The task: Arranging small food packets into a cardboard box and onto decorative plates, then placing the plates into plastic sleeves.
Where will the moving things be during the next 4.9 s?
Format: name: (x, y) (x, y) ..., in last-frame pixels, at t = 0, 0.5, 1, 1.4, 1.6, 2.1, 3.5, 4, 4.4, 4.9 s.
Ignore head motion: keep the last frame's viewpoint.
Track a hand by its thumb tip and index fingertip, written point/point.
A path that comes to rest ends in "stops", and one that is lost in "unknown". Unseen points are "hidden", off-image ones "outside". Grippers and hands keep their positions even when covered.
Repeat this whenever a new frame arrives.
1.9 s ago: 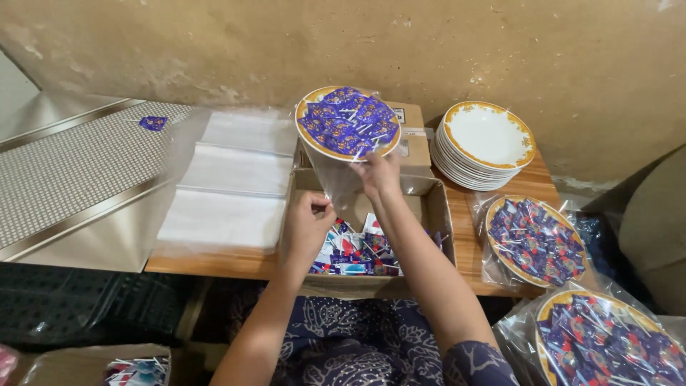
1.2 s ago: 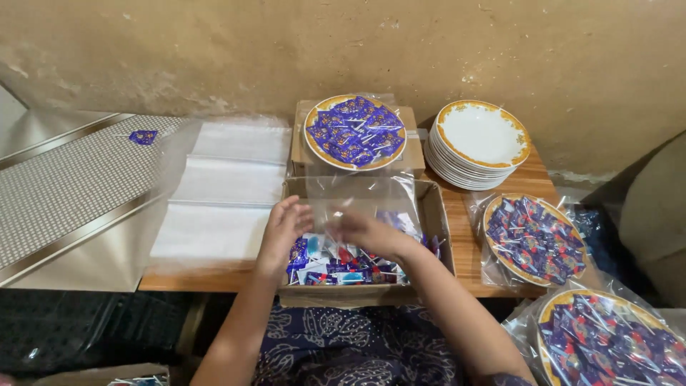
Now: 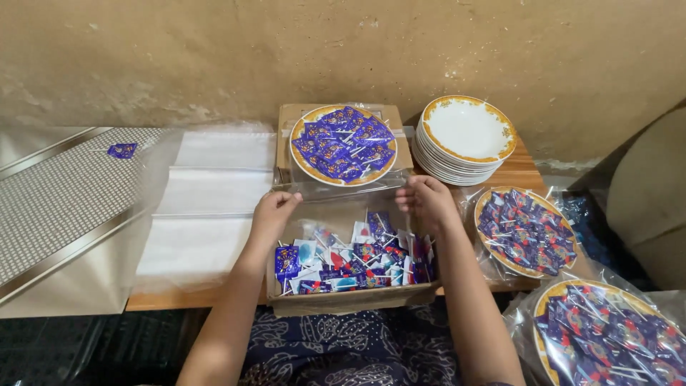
sleeved plate of purple lollipops: (343, 145) (347, 146) (378, 182) (463, 183) (487, 197) (525, 222) (532, 228) stops
white plate with gold rim: (468, 130) (468, 130) (468, 130) (468, 130) (468, 130) (468, 130) (468, 130) (470, 130) (456, 125) (368, 143)
left hand: (304, 193)/(301, 199) (300, 226)/(305, 220) (319, 183)/(346, 178) (417, 183)/(419, 184) (452, 179)/(453, 184) (511, 189)/(509, 169) (424, 144)/(422, 139) (446, 147)/(419, 129) (439, 133)/(419, 112) (338, 150)/(318, 132)
right hand: (411, 182)/(411, 182) (369, 174)/(367, 175) (410, 213)/(416, 204) (528, 220)/(525, 203) (510, 243)/(548, 238) (510, 256)/(560, 263) (479, 173)/(509, 164) (488, 156)/(521, 144) (489, 150)/(514, 128) (413, 154)/(429, 131)

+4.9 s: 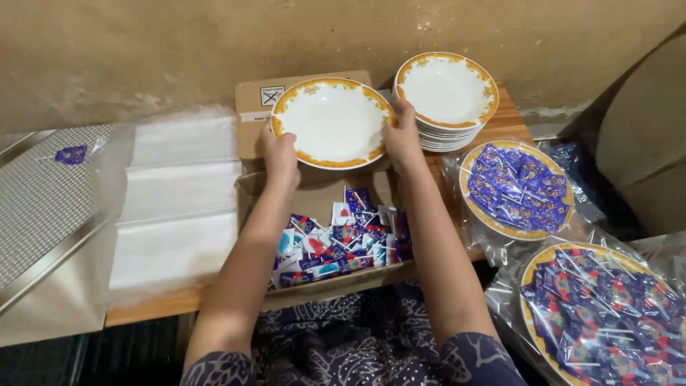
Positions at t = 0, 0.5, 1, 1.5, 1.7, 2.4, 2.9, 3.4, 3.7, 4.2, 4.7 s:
white plate with gold rim: (333, 123) (300, 129) stops
clear plastic sleeve: hidden hidden (176, 252) (176, 248) (175, 239) (161, 133) (247, 80) (306, 111) (315, 121) (320, 109) (289, 70)
left hand: (300, 136)/(276, 116) (256, 142)/(235, 126) (189, 255)/(166, 226) (178, 246)/(173, 230) (172, 244)/(174, 230) (122, 163)/(139, 150) (234, 119)/(234, 97) (293, 136)/(289, 125) (319, 140)/(314, 138) (309, 131)/(309, 131) (233, 71)/(231, 47)
right hand: (385, 129)/(401, 100) (338, 131)/(355, 105) (211, 252)/(198, 226) (215, 232)/(211, 218) (198, 218)/(194, 218) (196, 87)/(175, 84) (301, 74)/(294, 63) (341, 124)/(341, 123) (329, 146)/(337, 135) (348, 120)/(350, 117) (350, 64)/(344, 40)

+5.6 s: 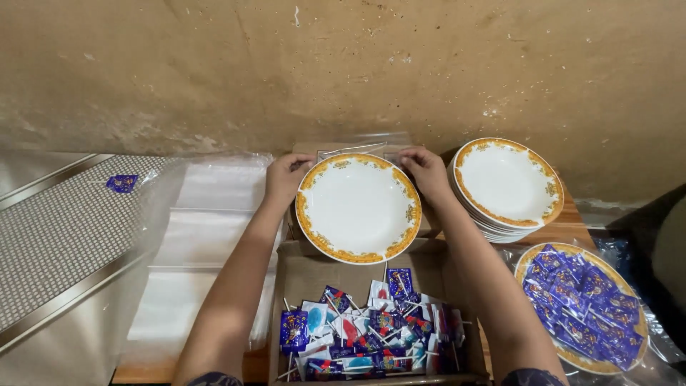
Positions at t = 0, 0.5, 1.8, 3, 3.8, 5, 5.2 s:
purple and gold lollipop packet: (294, 329) (294, 329) (294, 329) (294, 329) (317, 297) (312, 278) (312, 278)
purple and red lollipop packet: hidden hidden hidden hidden (382, 324) (386, 239) (377, 223)
left hand: (312, 164)/(314, 156) (306, 185)/(301, 171) (310, 226)/(289, 201) (317, 277)/(321, 257) (316, 297)/(324, 284) (326, 319)/(327, 299) (315, 334)/(325, 299)
right hand: (403, 159)/(401, 151) (409, 178)/(411, 171) (414, 186)/(421, 187) (394, 286)/(389, 279) (413, 319)/(413, 314) (421, 255)/(421, 247) (408, 239)/(406, 231)

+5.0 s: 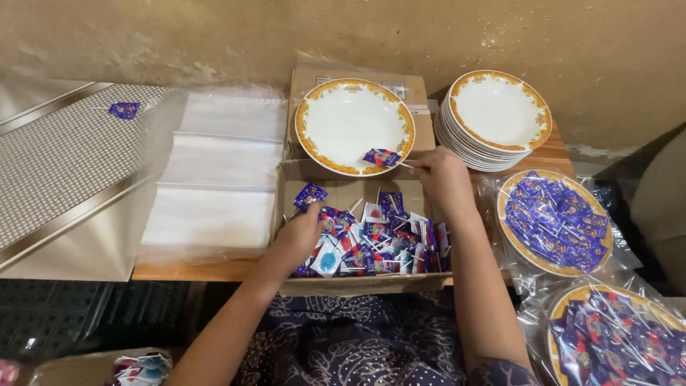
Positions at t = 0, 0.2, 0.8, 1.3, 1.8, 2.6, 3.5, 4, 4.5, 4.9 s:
purple and red lollipop packet: (382, 158) (374, 146) (356, 112) stops
purple and red lollipop packet: hidden hidden hidden hidden hidden (353, 199) (334, 119) (339, 109) (335, 116) (335, 116)
left hand: (325, 226)/(326, 210) (315, 237)/(324, 209) (316, 243)/(313, 240) (318, 251)/(312, 248) (317, 241)/(315, 244) (323, 214)/(328, 206) (320, 133)/(323, 133) (349, 141)/(346, 129) (307, 225)/(304, 234) (317, 229)/(315, 233)
right hand: (413, 173)/(413, 167) (402, 161)/(401, 154) (363, 139)/(366, 135) (362, 209)/(356, 205) (372, 223)/(356, 209) (367, 212)/(365, 207) (359, 210)/(364, 211) (359, 217)/(360, 209) (364, 204)/(364, 201) (359, 203)/(361, 201)

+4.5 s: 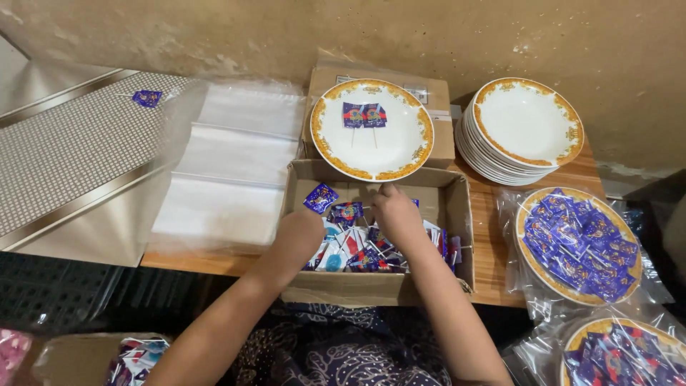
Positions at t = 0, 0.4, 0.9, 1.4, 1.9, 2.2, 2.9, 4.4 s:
purple and red lollipop packet: hidden hidden (391, 175) (405, 139) (383, 120) stops
purple and red lollipop packet: hidden hidden hidden hidden hidden hidden (346, 217) (345, 123)
left hand: (315, 227)/(312, 236) (325, 232)/(322, 236) (317, 241)/(319, 219) (315, 244)/(319, 242) (312, 249)/(317, 244) (316, 239)/(319, 236) (326, 237)/(328, 233) (318, 140)/(323, 135)
right hand: (375, 211)/(375, 207) (370, 210)/(372, 208) (423, 178)/(424, 177) (434, 153)/(435, 154) (403, 140)/(401, 139) (374, 210)/(367, 210) (374, 232)/(368, 229) (388, 229)/(391, 230)

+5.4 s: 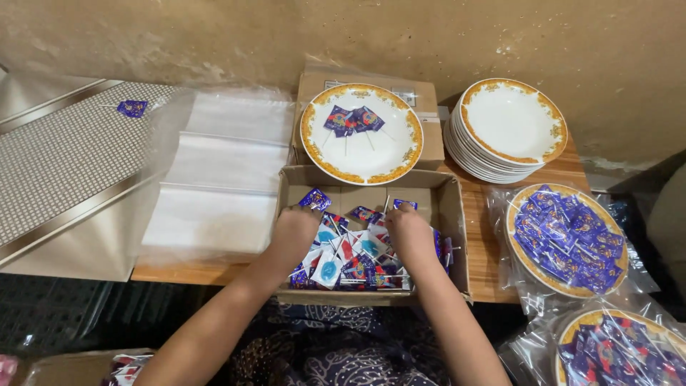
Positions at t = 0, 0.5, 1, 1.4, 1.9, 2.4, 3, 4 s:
purple and red lollipop packet: (366, 216) (349, 206) (378, 175) (373, 151) (364, 132) (377, 116) (379, 123) (379, 123)
purple and red lollipop packet: hidden hidden hidden hidden hidden hidden (344, 206) (361, 190)
left hand: (309, 221)/(311, 224) (309, 213)/(306, 218) (317, 240)/(318, 243) (319, 245)/(319, 242) (318, 248)/(322, 240) (317, 245)/(321, 240) (322, 228)/(324, 223) (332, 202)/(337, 201)
right hand: (389, 226)/(388, 224) (377, 215)/(375, 216) (406, 179)/(407, 178) (400, 159)/(397, 159) (382, 145)/(382, 150) (381, 137)/(379, 141) (378, 211)/(370, 206) (374, 230)/(378, 228)

